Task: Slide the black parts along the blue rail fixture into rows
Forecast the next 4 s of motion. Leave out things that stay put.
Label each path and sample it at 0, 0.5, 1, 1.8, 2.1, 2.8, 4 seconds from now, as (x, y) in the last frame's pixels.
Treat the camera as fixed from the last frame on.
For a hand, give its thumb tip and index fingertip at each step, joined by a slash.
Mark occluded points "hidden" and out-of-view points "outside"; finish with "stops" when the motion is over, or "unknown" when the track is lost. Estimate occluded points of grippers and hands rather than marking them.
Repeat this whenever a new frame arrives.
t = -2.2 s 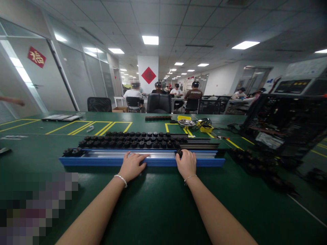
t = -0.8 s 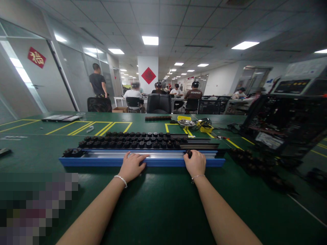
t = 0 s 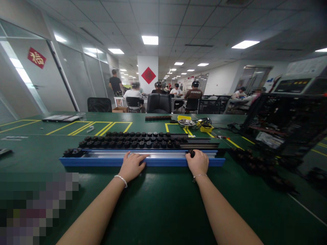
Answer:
black round plastic part: (192, 154) (195, 154) (197, 153) (199, 153) (201, 153) (203, 153) (208, 153)
right hand: (190, 154)/(191, 153) (193, 154)/(194, 154) (194, 153)/(196, 153) (197, 154)/(199, 151) (198, 154)/(201, 150) (201, 153)/(204, 150) (205, 154)/(209, 150)

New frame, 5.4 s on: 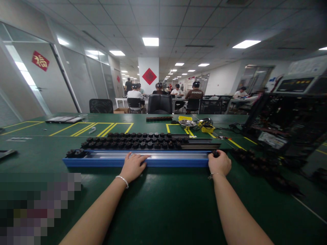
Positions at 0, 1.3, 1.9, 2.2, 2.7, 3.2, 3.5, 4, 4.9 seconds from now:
black round plastic part: (216, 154) (220, 155) (223, 155) (226, 155) (240, 157) hidden hidden hidden hidden
left hand: (145, 162)/(150, 156) (145, 162)/(149, 156) (145, 162)/(149, 156) (145, 162)/(149, 156) (145, 163)/(149, 156) (146, 162)/(149, 156) (145, 159)/(146, 154) (121, 148)/(119, 143) (86, 153)/(79, 155)
right hand: (212, 155)/(217, 151) (216, 155)/(221, 152) (219, 155)/(223, 153) (221, 154)/(225, 153) (235, 157)/(241, 154) unknown

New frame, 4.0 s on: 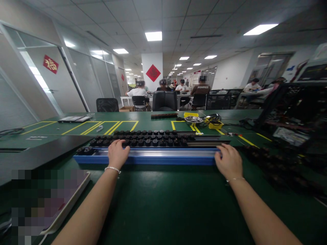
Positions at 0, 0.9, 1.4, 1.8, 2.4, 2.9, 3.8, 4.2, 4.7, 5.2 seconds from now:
black round plastic part: (89, 150) (89, 149) (91, 149) (93, 149) (96, 149) (101, 149) (107, 149) (111, 150) (113, 150) (115, 150)
left hand: (127, 145)/(125, 141) (94, 150)/(88, 152) (96, 150)/(92, 152) (98, 150)/(93, 151) (100, 150)/(94, 150) (104, 150)/(99, 150) (110, 150)/(105, 151) (114, 151)/(109, 151) (116, 151)/(112, 151) (117, 151)/(113, 151)
right hand: (219, 153)/(218, 148) (208, 155)/(206, 159) stops

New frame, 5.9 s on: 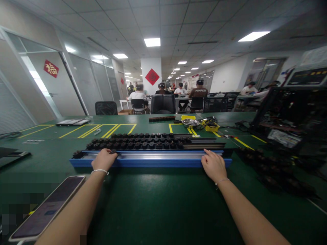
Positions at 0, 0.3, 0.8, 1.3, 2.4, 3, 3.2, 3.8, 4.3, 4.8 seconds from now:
black round plastic part: (113, 152) (115, 153) (116, 154) (120, 153) (126, 154) (128, 154) (129, 154) (132, 153) (134, 153) (136, 153)
left hand: (116, 154)/(111, 152) (119, 153)/(114, 151) (120, 153)/(115, 152) (124, 153)/(118, 151) (130, 154)/(124, 152) (132, 154)/(126, 152) (132, 154)/(126, 152) (134, 154)/(129, 152) stops

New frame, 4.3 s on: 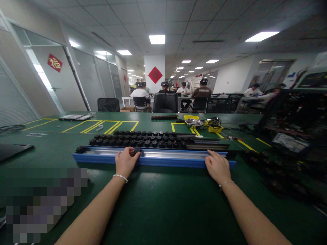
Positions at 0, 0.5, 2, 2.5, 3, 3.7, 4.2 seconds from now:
black round plastic part: (137, 151) (138, 151) (144, 152) (147, 152) (149, 152) (153, 152) (155, 152)
left hand: (139, 153)/(134, 150) (139, 153)/(134, 150) (141, 155)/(141, 154) (143, 156)/(143, 154) (145, 157)/(145, 154) (148, 159)/(149, 154) (150, 161)/(151, 154)
right hand: (207, 158)/(205, 163) (207, 158)/(205, 163) (207, 158)/(205, 163) (207, 158)/(205, 162) (208, 158)/(205, 162) (206, 157)/(203, 160) (183, 164)/(180, 158)

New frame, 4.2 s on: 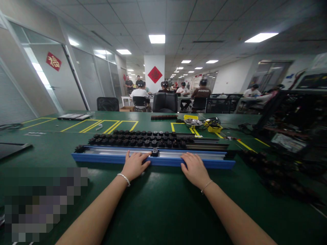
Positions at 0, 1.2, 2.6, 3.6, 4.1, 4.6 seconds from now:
black round plastic part: (155, 152) (158, 152) (166, 152) (173, 152) (177, 153) (178, 153)
right hand: (182, 163)/(180, 158) (165, 164)/(160, 157) (167, 160)/(168, 158) (174, 156)/(175, 158) (176, 155)/(179, 157) (177, 155)/(178, 151)

